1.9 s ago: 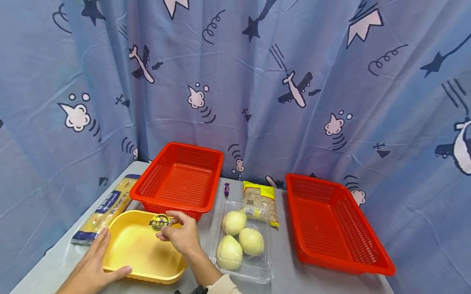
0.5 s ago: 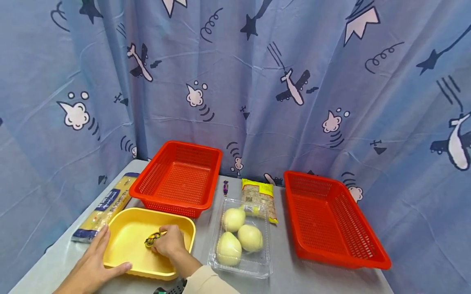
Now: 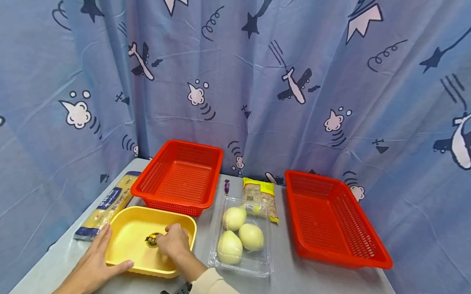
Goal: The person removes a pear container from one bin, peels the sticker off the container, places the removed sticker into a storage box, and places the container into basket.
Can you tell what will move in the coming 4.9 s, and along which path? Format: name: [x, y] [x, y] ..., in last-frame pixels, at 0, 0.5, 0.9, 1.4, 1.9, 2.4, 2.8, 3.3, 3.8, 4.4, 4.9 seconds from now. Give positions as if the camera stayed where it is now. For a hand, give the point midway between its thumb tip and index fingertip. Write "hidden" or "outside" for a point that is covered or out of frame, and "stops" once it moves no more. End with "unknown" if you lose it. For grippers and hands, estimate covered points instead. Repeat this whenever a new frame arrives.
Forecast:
right hand: [170, 232] [171, 218] [178, 205] [202, 198] [229, 200] [257, 204] [267, 208] [276, 214] [270, 219] [265, 224] [265, 223]

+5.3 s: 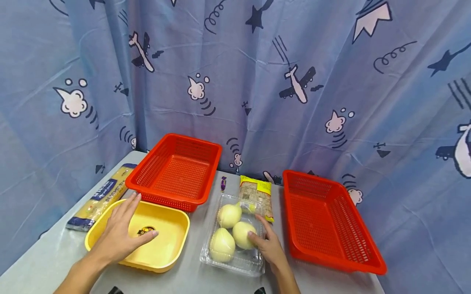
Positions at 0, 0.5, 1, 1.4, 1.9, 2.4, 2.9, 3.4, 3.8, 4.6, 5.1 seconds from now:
clear plastic container of pears: [234, 234] [234, 234] [234, 234] [234, 234] [235, 235] [234, 234] [235, 233] [234, 220] [221, 201] [192, 166] [183, 158]
left hand: [158, 210] [188, 208] [214, 211] [227, 214] [235, 215] [235, 219] [236, 218] [234, 204] [223, 187] [195, 156] [184, 149]
right hand: [260, 223] [259, 223] [260, 223] [260, 223] [260, 223] [259, 223] [260, 221] [260, 208] [249, 194] [220, 161] [208, 155]

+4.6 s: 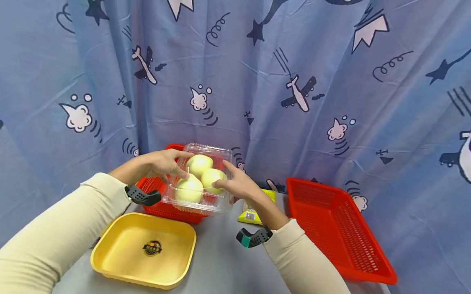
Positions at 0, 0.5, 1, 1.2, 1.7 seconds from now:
clear plastic container of pears: [199, 178] [188, 169] [184, 176] [182, 177] [184, 181]
left hand: [200, 166] [188, 160] [183, 169] [181, 170] [181, 174]
right hand: [225, 171] [212, 165] [206, 175] [205, 177] [203, 180]

